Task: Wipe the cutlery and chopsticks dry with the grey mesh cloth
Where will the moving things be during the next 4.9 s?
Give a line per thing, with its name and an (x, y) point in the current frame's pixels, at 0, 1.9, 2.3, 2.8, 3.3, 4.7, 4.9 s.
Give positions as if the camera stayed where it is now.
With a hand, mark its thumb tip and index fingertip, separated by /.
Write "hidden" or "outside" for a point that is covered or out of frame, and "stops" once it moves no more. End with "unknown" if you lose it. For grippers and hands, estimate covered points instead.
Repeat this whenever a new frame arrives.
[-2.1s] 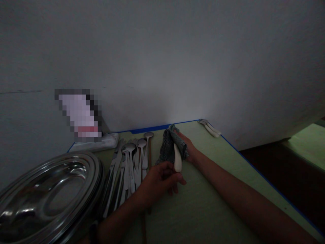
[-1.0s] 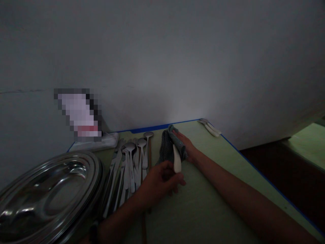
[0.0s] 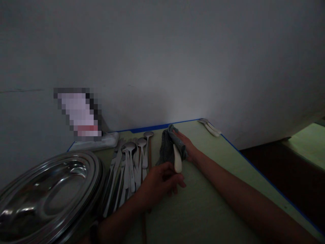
cream-handled fork: (176, 150) (166, 147) (167, 155) (168, 157) (169, 151) (162, 147) (162, 147)
grey mesh cloth: (170, 143) (172, 146) (168, 148) (168, 147) (171, 146) (165, 149) (165, 150)
left hand: (183, 176)/(180, 177) (170, 158)/(171, 163) (171, 161)/(173, 169) (174, 164)/(175, 173) (168, 160)/(172, 169) (167, 156)/(168, 173) (167, 155)/(169, 173)
right hand: (172, 130)/(168, 130) (175, 133)/(168, 142) (168, 137)/(164, 139) (168, 137)/(166, 135) (177, 131)/(167, 138) (163, 147)/(162, 145) (164, 148)/(162, 145)

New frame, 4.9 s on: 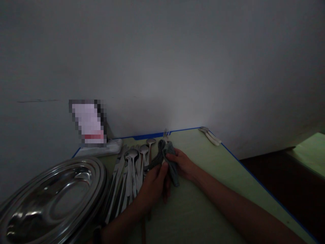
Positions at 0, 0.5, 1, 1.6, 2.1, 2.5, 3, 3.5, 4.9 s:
cream-handled fork: (165, 155) (169, 156) (171, 156) (171, 164) (169, 164) (173, 164) (161, 151) (163, 157) (172, 154)
grey mesh cloth: (167, 158) (167, 155) (170, 154) (170, 153) (167, 155) (171, 153) (173, 149) (169, 155) (176, 154)
left hand: (169, 163)/(170, 180) (174, 172)/(172, 188) (169, 164)/(175, 181) (175, 169)/(171, 187) (173, 175)/(171, 184) (175, 171)/(171, 188) (162, 160)/(168, 168) (172, 171)/(175, 167) (172, 169)/(174, 181)
right hand: (166, 155)/(164, 153) (170, 146)/(167, 150) (172, 143)/(166, 148) (173, 142)/(170, 145) (169, 146)/(166, 150) (177, 140)/(172, 146) (182, 139)/(173, 139) (175, 145)/(167, 144) (174, 142)/(170, 146)

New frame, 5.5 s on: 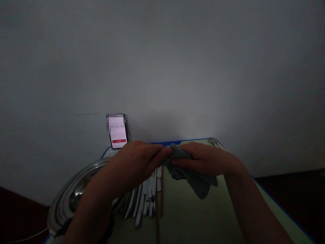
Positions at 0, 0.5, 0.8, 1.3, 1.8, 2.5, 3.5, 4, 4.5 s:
cream-handled fork: (172, 152) (172, 159) (172, 169) (175, 166) (176, 150) (179, 151) (175, 161) stops
grey mesh cloth: (190, 171) (198, 172) (190, 188) (201, 179) (193, 157) (197, 159) (200, 169) (186, 172) (203, 171)
left hand: (169, 153)/(160, 167) (155, 155)/(149, 168) (163, 172)/(166, 176) (166, 164)/(169, 168) (159, 151)/(160, 161) (166, 150)/(168, 155) (164, 169)/(167, 168) (168, 175)/(171, 179) (161, 168)/(158, 174)
right hand: (171, 165)/(171, 169) (187, 172)/(181, 170) (180, 185)/(180, 189) (185, 175)/(182, 181) (190, 161)/(182, 156) (190, 163)/(187, 161) (182, 165)/(183, 166) (170, 172)/(175, 174) (185, 167)/(184, 166)

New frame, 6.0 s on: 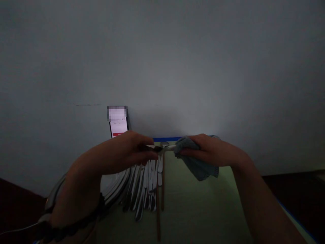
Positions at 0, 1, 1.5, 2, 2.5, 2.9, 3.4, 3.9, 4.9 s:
cream-handled fork: (170, 147) (175, 150) (177, 152) (181, 162) (171, 156) (179, 162) (173, 160) (176, 160) (177, 158)
grey mesh cloth: (196, 160) (195, 168) (206, 165) (212, 171) (221, 167) (210, 173) (205, 174) (215, 173) (196, 166)
left hand: (159, 156)/(154, 164) (171, 151)/(170, 155) (167, 149)/(164, 156) (177, 163)/(172, 170) (166, 158)/(161, 168) (176, 163)/(170, 173) (170, 162)/(165, 172) (170, 160)/(165, 171) (173, 159)/(173, 166)
right hand: (181, 155)/(179, 155) (178, 161)/(178, 166) (189, 160)/(185, 161) (191, 169)/(189, 166) (198, 156)/(197, 158) (189, 169)/(189, 171) (186, 167)/(186, 172) (192, 167)/(191, 169) (180, 160)/(182, 162)

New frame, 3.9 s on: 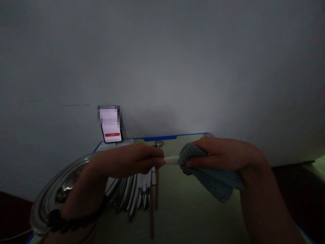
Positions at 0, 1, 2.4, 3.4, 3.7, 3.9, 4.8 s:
cream-handled fork: (170, 161) (171, 158) (175, 154) (171, 154) (156, 135) (178, 139) (207, 141)
grey mesh cloth: (209, 173) (191, 165) (197, 166) (196, 164) (198, 155) (190, 174) (191, 174)
left hand: (164, 161)/(158, 172) (167, 159)/(167, 167) (176, 152)/(166, 167) (169, 153)/(157, 164) (154, 138)/(146, 150) (172, 141)/(164, 150) (182, 172)/(185, 156)
right hand: (185, 167)/(185, 170) (174, 160)/(176, 162) (181, 165)/(178, 164) (181, 160)/(179, 161) (181, 149)/(184, 154) (183, 162)/(181, 157) (211, 147)/(210, 143)

